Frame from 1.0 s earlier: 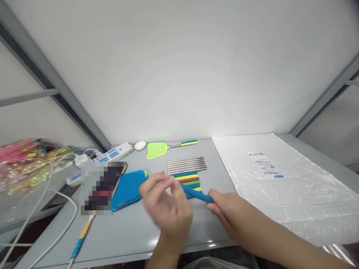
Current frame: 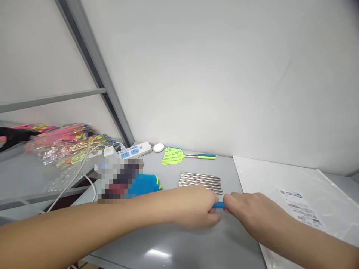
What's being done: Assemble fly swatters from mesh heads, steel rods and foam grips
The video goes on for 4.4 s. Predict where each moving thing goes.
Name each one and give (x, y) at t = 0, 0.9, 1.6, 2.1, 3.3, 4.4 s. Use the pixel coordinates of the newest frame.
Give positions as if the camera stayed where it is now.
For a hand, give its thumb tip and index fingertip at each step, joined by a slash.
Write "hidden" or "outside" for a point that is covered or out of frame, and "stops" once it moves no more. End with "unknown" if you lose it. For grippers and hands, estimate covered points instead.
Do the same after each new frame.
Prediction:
blue foam grip: (214, 205) (207, 235) (204, 215) (201, 203) (199, 230) (197, 230)
steel rod: hidden (231, 194) (237, 193) (238, 192) outside (225, 190)
left hand: (216, 216)/(206, 214) (214, 241)/(213, 233) (206, 231)/(209, 213) (209, 238)/(210, 197) (187, 233)/(179, 232) (181, 232)/(177, 232)
right hand: (237, 208)/(235, 217) (242, 201)/(240, 201) (244, 200)/(242, 199) (245, 201)/(244, 198) (228, 246)/(218, 231) (232, 194)/(227, 194)

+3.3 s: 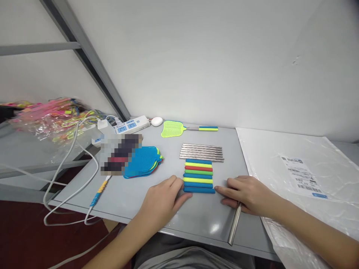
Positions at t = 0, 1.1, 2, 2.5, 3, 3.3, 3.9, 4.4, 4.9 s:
steel rod: (236, 220) (227, 157) (200, 145) (196, 144) (198, 139) stops
neon green foam grip: (209, 129) (209, 129) (209, 129) (209, 129) (209, 129) (209, 129) (209, 129) (200, 131) hidden
left hand: (188, 193)/(179, 193) (182, 193)/(178, 193) (190, 206)/(184, 180) (219, 216)/(214, 177) (220, 200)/(212, 164) (220, 192)/(212, 157) (219, 161)/(209, 146) (218, 171)/(216, 157) (215, 193)/(212, 161)
right hand: (226, 201)/(216, 191) (232, 160)/(226, 160) (197, 142)/(195, 145) (196, 149)/(193, 141) (197, 147)/(197, 145) (196, 143)/(196, 143) (204, 134)/(200, 135) (197, 132)/(195, 129) (197, 134)/(197, 135)

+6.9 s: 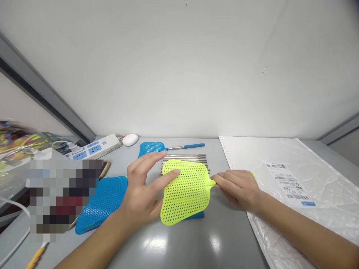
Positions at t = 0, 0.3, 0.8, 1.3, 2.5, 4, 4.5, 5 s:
neon green mesh swatter head: (186, 191) (190, 195) (194, 180) (189, 183) (192, 190) (163, 210) (92, 212) (107, 207)
neon green foam grip: (254, 175) (256, 173) (257, 173) (258, 173) (266, 171) (209, 199) (106, 196) (116, 189)
left hand: (172, 184)/(179, 174) (172, 187)/(177, 182) (169, 204)/(180, 189) (169, 189)/(173, 177) (179, 184)/(178, 197) (147, 185)/(162, 191) (102, 254)/(99, 215) (119, 229)/(125, 202)
right hand: (219, 183)/(213, 182) (220, 183)/(215, 181) (223, 178)/(217, 175) (220, 181)/(214, 178) (223, 176)/(223, 182) (204, 207)/(194, 209) (135, 197)/(116, 204) (127, 209)/(121, 198)

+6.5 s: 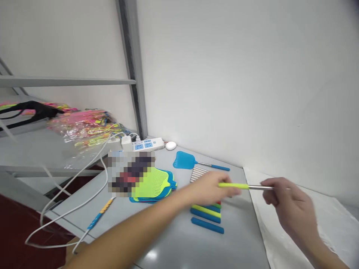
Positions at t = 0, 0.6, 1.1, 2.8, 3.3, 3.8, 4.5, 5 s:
steel rod: (260, 188) hidden hidden hidden hidden (255, 202) (240, 198) (240, 195)
neon green foam grip: (233, 185) (232, 203) (235, 198) hidden hidden (213, 232) hidden hidden
left hand: (245, 194)/(231, 196) (232, 207)/(230, 203) (232, 197)/(228, 194) (268, 266)/(253, 261) (210, 194)/(192, 206) (232, 266)/(228, 267) (234, 259)/(238, 220) (229, 240)/(233, 231)
right hand: (266, 191)/(255, 186) (248, 207)/(240, 203) (249, 206)/(244, 208) (259, 256)/outside unknown

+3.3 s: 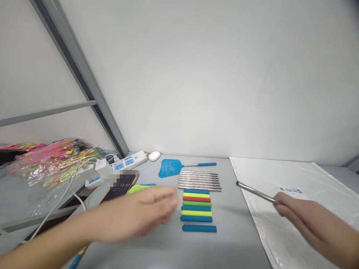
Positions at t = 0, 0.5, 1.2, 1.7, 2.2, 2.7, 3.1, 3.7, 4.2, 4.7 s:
steel rod: hidden (240, 192) (227, 192) (226, 189) (226, 189) (230, 180) (218, 184) (197, 170) (199, 168) (199, 168)
neon green foam grip: hidden (205, 239) hidden hidden hidden hidden (212, 235) hidden hidden (207, 236)
blue mesh swatter head: (171, 167) (171, 167) (171, 167) (171, 167) (171, 167) (171, 167) (171, 167) (171, 167) (171, 167) (177, 156)
steel rod with blue foam grip: (200, 164) (200, 164) (200, 164) (200, 164) (200, 164) (200, 164) (200, 164) (200, 164) (199, 166) (207, 158)
left hand: (179, 205)/(163, 223) (227, 268)/outside (228, 260)/(226, 217) (222, 241)/(225, 230) (216, 231)/(217, 235) (225, 249)/(231, 220) (228, 251)/(225, 212) (221, 237)/(216, 206) (223, 241)/(217, 206) (221, 244)/(213, 202)

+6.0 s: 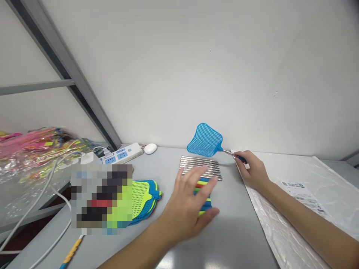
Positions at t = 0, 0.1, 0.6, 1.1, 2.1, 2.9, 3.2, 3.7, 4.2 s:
blue mesh swatter head: (205, 140) (206, 155) (192, 183) (199, 176) (208, 178) (205, 190) (189, 183) (203, 199) (125, 206)
steel rod with blue foam grip: (237, 156) (237, 162) (242, 179) (245, 182) (273, 165) (272, 167) (281, 161) (215, 178) (160, 192)
left hand: (214, 209)/(215, 181) (200, 191)/(196, 166) (185, 179)/(182, 169) (193, 226)/(191, 174) (195, 182)/(202, 176) (193, 174)/(196, 181) (181, 169)/(189, 169) (179, 179)/(189, 199) (106, 258)/(107, 237)
right hand: (238, 161)/(233, 156) (237, 164)/(232, 160) (223, 183)/(219, 181) (233, 183)/(228, 186) (241, 171)/(238, 175) (237, 176)/(234, 180) (247, 166)/(248, 171) (237, 194)/(218, 194) (155, 197)/(136, 199)

